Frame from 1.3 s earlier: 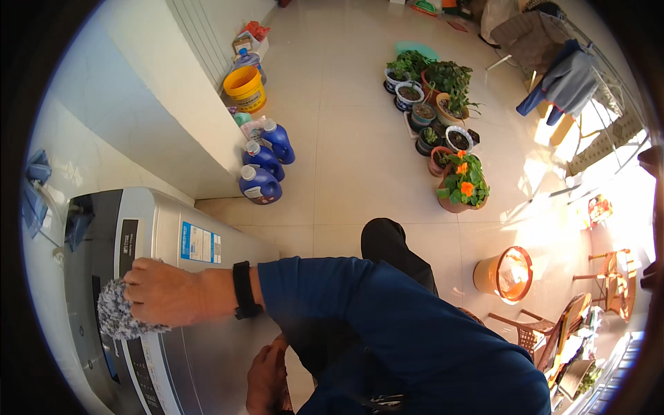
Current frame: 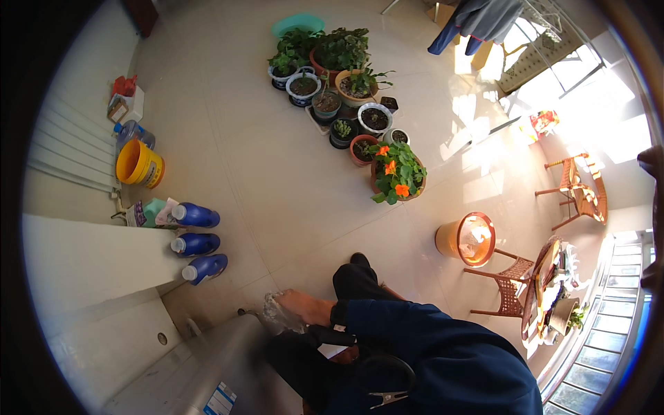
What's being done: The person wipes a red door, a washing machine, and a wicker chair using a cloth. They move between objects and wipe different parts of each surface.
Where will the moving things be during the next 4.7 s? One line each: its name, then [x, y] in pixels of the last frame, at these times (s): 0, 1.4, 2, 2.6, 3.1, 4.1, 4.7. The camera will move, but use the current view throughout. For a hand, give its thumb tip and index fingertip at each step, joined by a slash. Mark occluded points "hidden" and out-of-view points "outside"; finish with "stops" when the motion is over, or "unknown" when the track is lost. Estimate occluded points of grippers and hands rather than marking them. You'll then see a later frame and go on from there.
grey and white fluffy cloth: [281, 314] [498, 263] [542, 247] [557, 206] [556, 212] [567, 214] [546, 235]
left hand: [288, 396]/[280, 384] [282, 189]/[277, 183] [423, 151]/[411, 148] [503, 107]/[496, 107] [536, 124]/[530, 124] [574, 161]/[575, 162] [586, 196]/[592, 193]
right hand: [274, 305]/[272, 306] [508, 254]/[504, 249] [547, 245]/[544, 240] [560, 212]/[559, 212] [559, 215]/[557, 219] [570, 218]/[568, 223] [548, 238]/[548, 243]

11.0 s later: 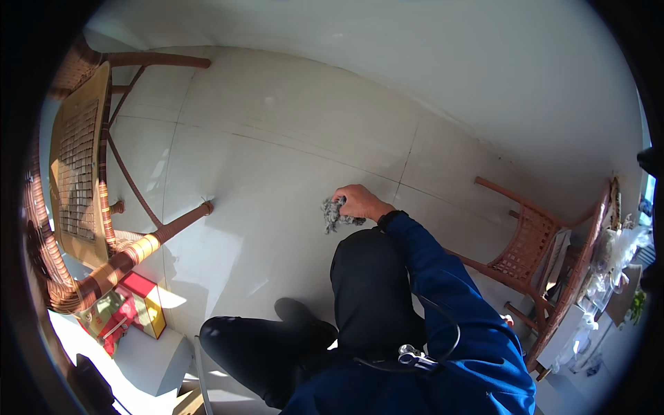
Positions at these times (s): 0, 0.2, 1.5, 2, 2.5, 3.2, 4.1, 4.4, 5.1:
grey and white fluffy cloth: [338, 214] [372, 156] hidden hidden hidden hidden hidden hidden hidden
right hand: [345, 201]/[339, 188] [371, 185]/[372, 167] unknown

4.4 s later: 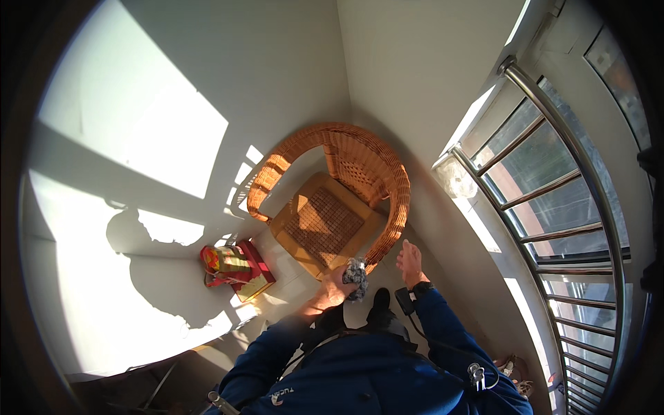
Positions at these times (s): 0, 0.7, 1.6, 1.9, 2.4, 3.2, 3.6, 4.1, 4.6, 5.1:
grey and white fluffy cloth: [355, 279] [402, 219] [313, 139] [289, 153] [252, 206] [314, 154] [349, 161] [383, 192] [346, 184] [369, 214]
left hand: [356, 286]/[352, 269] [400, 241]/[405, 222] [305, 142]/[308, 129] [284, 156]/[283, 145] [248, 207]/[247, 209] [308, 157]/[307, 155] [364, 169]/[361, 170] [391, 208]/[384, 202] [342, 189]/[341, 188] [378, 222]/[374, 225]

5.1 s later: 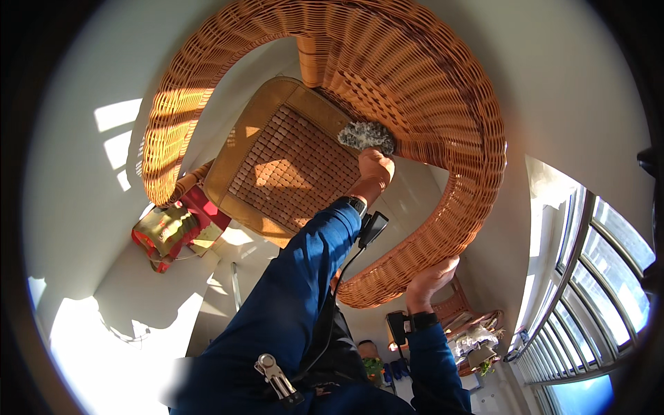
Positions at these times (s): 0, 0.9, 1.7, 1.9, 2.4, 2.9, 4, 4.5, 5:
grey and white fluffy cloth: [366, 138] [428, 199] [321, 285] [330, 277] [198, 192] [180, 202] [153, 162] [329, 53] [378, 164]
left hand: [381, 152]/[376, 157] [422, 226]/[433, 215] [320, 284]/[324, 280] [333, 285]/[335, 279] [197, 205]/[193, 196] [162, 203]/[162, 197] [183, 166]/[166, 151] [356, 75]/[354, 49] [374, 172]/[375, 155]
right hand: [457, 259]/[443, 249] [459, 245]/[449, 234] [457, 240]/[445, 231] [458, 242]/[445, 233] [461, 244]/[451, 229] [460, 244]/[453, 233] [451, 245]/[442, 235] [451, 249]/[441, 237] [443, 244]/[438, 236]

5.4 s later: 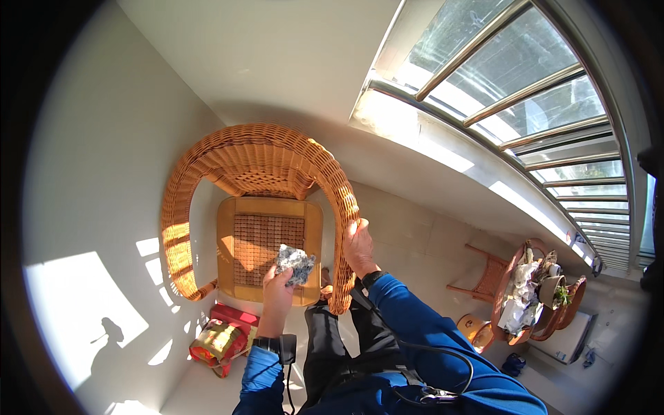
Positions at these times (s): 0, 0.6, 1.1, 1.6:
grey and white fluffy cloth: [295, 265] [398, 307] [436, 298] [457, 303]
left hand: [290, 268]/[290, 258] [401, 317]/[398, 303] outside unknown
right hand: [350, 222]/[356, 223] [405, 308]/[383, 284] [442, 294]/[429, 280] [466, 299]/[457, 287]

